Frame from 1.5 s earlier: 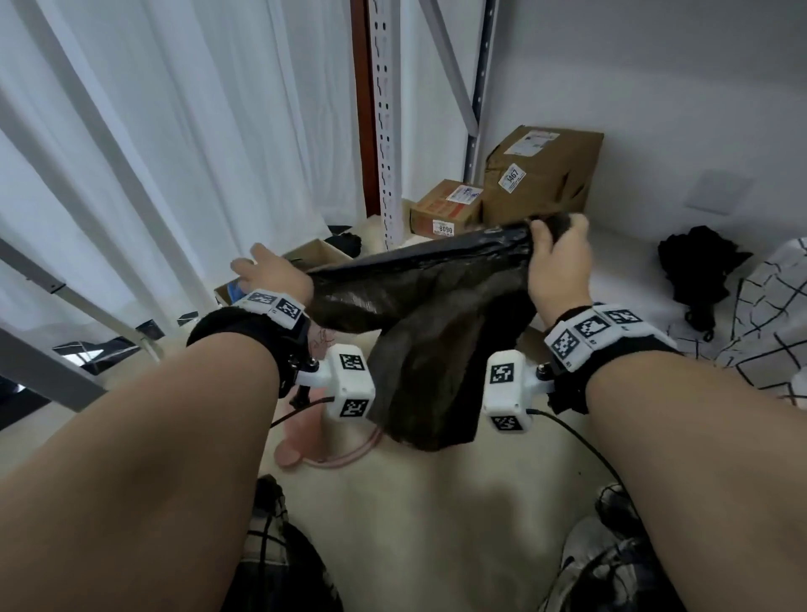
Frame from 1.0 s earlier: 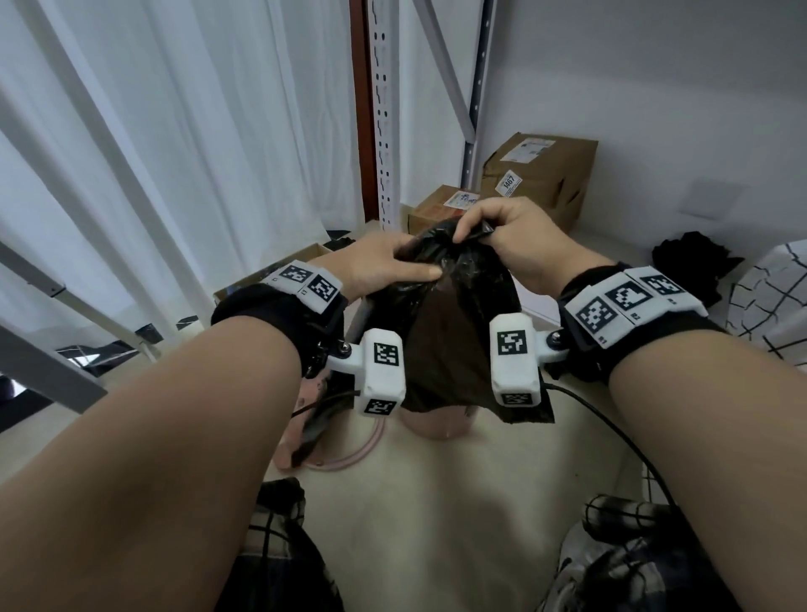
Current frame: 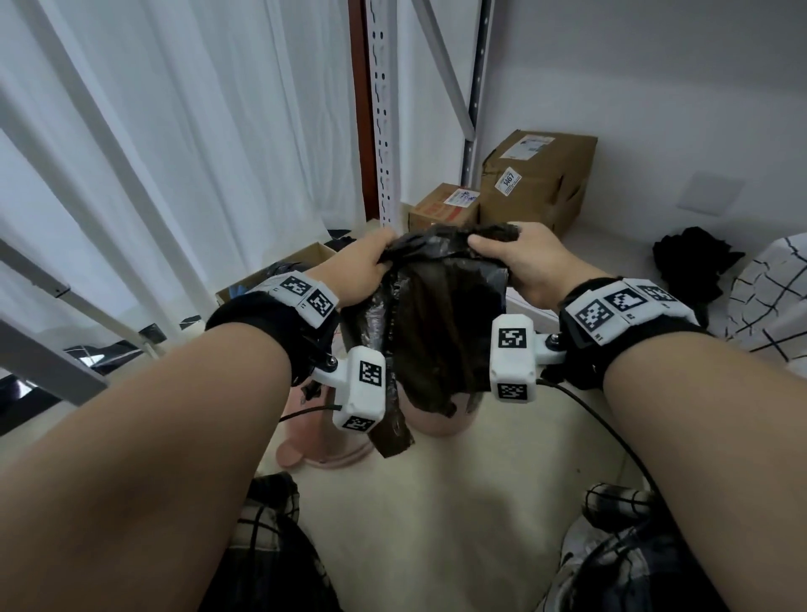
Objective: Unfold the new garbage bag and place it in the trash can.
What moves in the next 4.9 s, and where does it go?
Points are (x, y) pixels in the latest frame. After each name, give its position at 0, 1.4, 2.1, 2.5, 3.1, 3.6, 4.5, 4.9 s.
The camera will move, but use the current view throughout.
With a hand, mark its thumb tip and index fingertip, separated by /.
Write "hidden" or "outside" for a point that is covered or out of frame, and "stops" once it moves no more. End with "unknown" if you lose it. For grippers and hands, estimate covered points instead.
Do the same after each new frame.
black garbage bag: (435, 315) (420, 316) (426, 339) (419, 319) (426, 318) (431, 306) (434, 297) (427, 303)
left hand: (392, 259)/(398, 250) (343, 289)/(346, 268) (427, 292)/(409, 254) (405, 264)/(400, 244) (406, 252)/(423, 231) (403, 253)/(419, 245) (369, 294)/(371, 278) (356, 278)/(340, 283)
right hand: (469, 238)/(468, 237) (512, 262)/(502, 254) (460, 271)/(441, 235) (463, 236)/(466, 241) (454, 226)/(459, 211) (501, 220)/(494, 213) (541, 267)/(507, 248) (486, 246)/(483, 234)

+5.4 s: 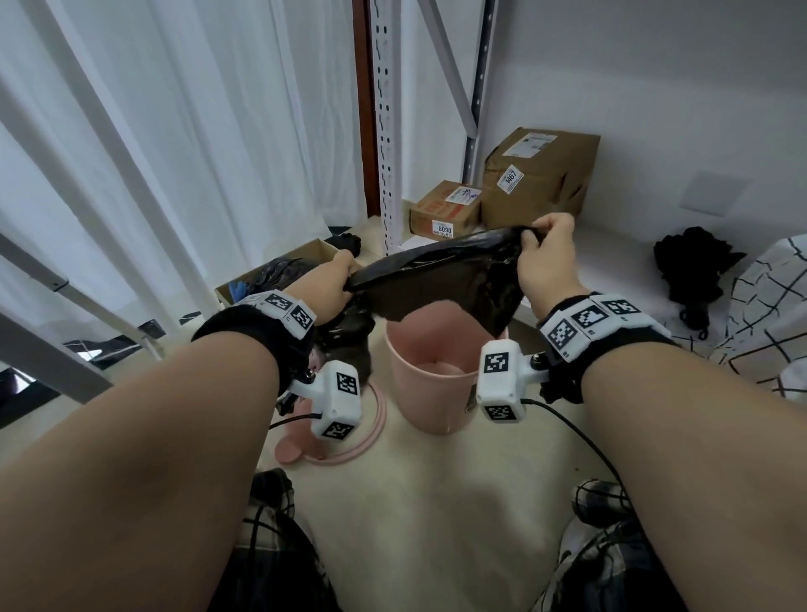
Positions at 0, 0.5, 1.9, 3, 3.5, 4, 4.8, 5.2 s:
black garbage bag: (435, 278) (433, 299) (445, 327) (435, 245) (449, 280) (453, 347) (429, 327) (436, 321)
left hand: (357, 291)/(353, 280) (352, 332)/(321, 297) (457, 259)/(452, 233) (429, 288)/(419, 280) (456, 293)/(424, 279) (390, 350)/(380, 354) (445, 283)/(428, 282) (432, 276)/(429, 272)
right hand: (530, 233)/(532, 227) (537, 237)/(539, 230) (461, 244)/(448, 231) (512, 198)/(511, 190) (483, 225)/(480, 206) (449, 319)/(453, 305) (444, 287)/(441, 287) (461, 285)/(466, 281)

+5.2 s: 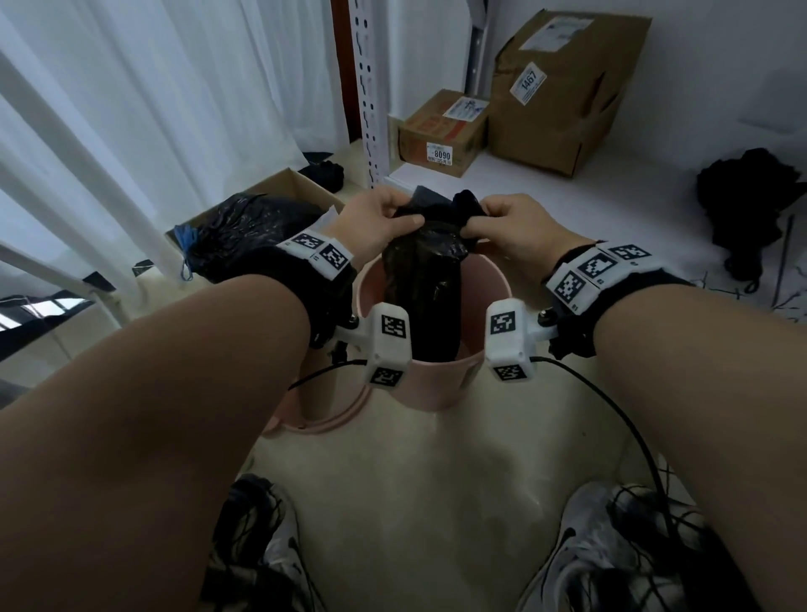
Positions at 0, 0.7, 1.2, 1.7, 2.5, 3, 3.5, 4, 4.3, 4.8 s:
black garbage bag: (429, 280) (415, 284) (434, 268) (428, 277) (426, 287) (429, 279) (447, 289) (445, 291) (444, 291) (439, 279)
left hand: (423, 220)/(420, 215) (413, 215)/(416, 215) (373, 201)/(379, 206) (357, 229)/(358, 238) (338, 183)/(343, 203) (369, 174)/(361, 188) (440, 210)/(434, 233) (430, 230)/(424, 240) (426, 220)/(420, 239) (392, 211)/(416, 209)
right hand: (462, 233)/(469, 227) (433, 241)/(426, 222) (462, 210)/(477, 187) (464, 209)/(478, 192) (500, 284)/(534, 242) (455, 255)/(471, 270) (451, 233)/(460, 251) (426, 259)/(448, 257) (420, 253)/(455, 250) (482, 229)/(441, 219)

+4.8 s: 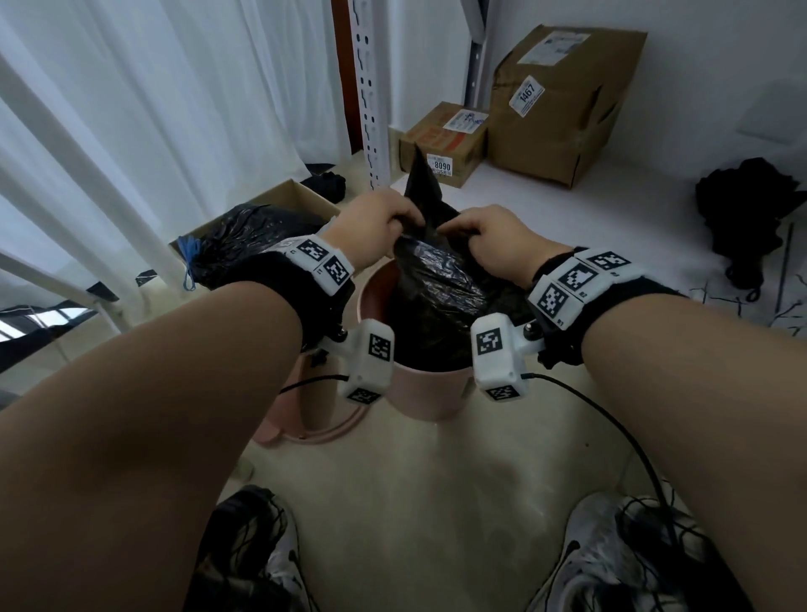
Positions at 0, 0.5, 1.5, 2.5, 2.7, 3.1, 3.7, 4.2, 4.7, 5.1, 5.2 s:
black garbage bag: (439, 288) (438, 286) (423, 295) (409, 316) (416, 309) (426, 309) (431, 299) (429, 314) (439, 315) (429, 318) (424, 318)
left hand: (391, 221)/(416, 219) (365, 243)/(342, 247) (377, 259)/(379, 261) (367, 249)/(367, 266) (347, 259)/(330, 251) (375, 266)/(372, 239) (392, 248)/(382, 257) (390, 290)/(356, 306) (386, 322)/(351, 343) (391, 356)/(382, 350) (396, 353)/(391, 346)
right hand: (481, 239)/(441, 229) (509, 258)/(531, 273) (473, 280)/(479, 288) (429, 317)/(432, 305) (474, 290)/(471, 271) (465, 276)/(467, 267) (482, 269)/(490, 257) (487, 305)/(499, 314) (512, 329)/(513, 327) (481, 347)/(497, 298) (455, 363)/(470, 288)

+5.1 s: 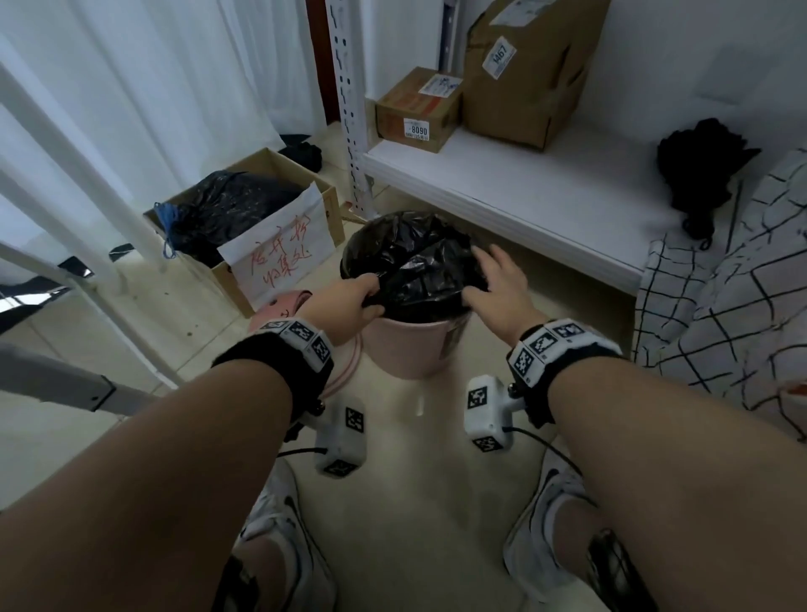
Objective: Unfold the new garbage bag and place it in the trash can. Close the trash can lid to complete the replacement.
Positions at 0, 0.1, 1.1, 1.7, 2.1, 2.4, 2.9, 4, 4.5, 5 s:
black garbage bag: (414, 265) (408, 265) (413, 278) (417, 281) (415, 275) (431, 308) (436, 295) (412, 287) stops
pink trash can: (414, 343) (414, 343) (414, 343) (414, 343) (414, 343) (438, 338) (439, 321) (405, 373) stops
pink domed trash can lid: (293, 315) (293, 315) (293, 315) (293, 315) (293, 315) (293, 315) (293, 315) (293, 315) (303, 338) (299, 338)
left hand: (378, 305)/(369, 299) (383, 301)/(378, 295) (356, 321)/(361, 323) (348, 290)/(342, 300) (361, 290)/(356, 274) (385, 278)/(390, 260) (366, 275)/(371, 260) (331, 274)/(315, 283) (283, 318)/(259, 307) (263, 327)/(250, 312)
right hand: (463, 291)/(477, 248) (439, 307)/(450, 239) (429, 345)/(432, 337) (495, 290)/(489, 287) (461, 275)/(474, 266) (432, 294)/(435, 286) (439, 358)/(446, 354) (427, 270)/(426, 258) (330, 266)/(325, 271) (337, 257)/(332, 264)

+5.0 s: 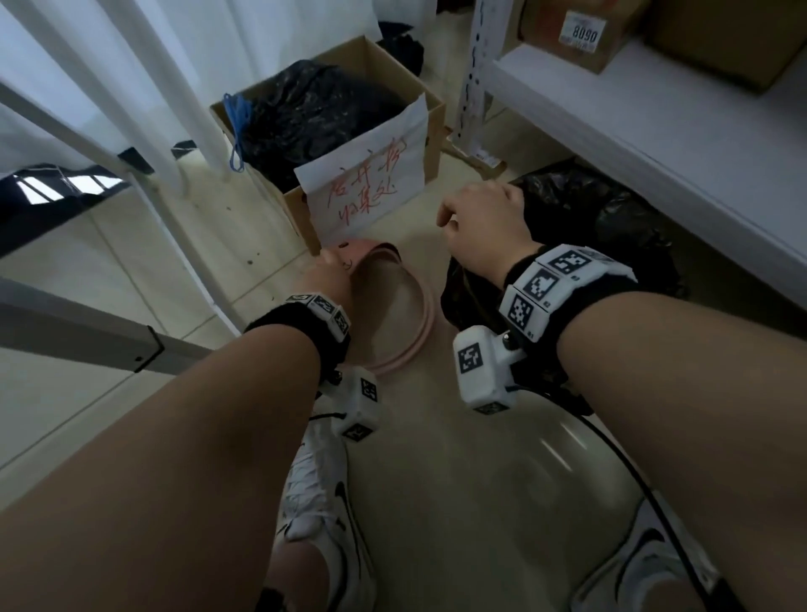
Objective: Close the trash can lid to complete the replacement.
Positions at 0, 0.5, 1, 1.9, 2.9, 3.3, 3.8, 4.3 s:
pink domed trash can lid: (372, 297) (362, 215) (558, 176) (570, 233) (556, 232) (558, 233) (557, 243) (553, 268)
left hand: (336, 281)/(323, 259) (286, 167)/(279, 139) (535, 69)/outside (535, 195)/(576, 125) (521, 189)/(560, 119) (568, 200)/(555, 136) (585, 171)/(535, 188) (558, 219)/(528, 139)
right hand: (451, 215)/(441, 222) (497, 198)/(488, 177) (716, 152)/(801, 9) (691, 218)/(691, 139) (635, 207)/(621, 132) (617, 184)/(612, 139) (647, 186)/(645, 165) (615, 318)/(619, 162)

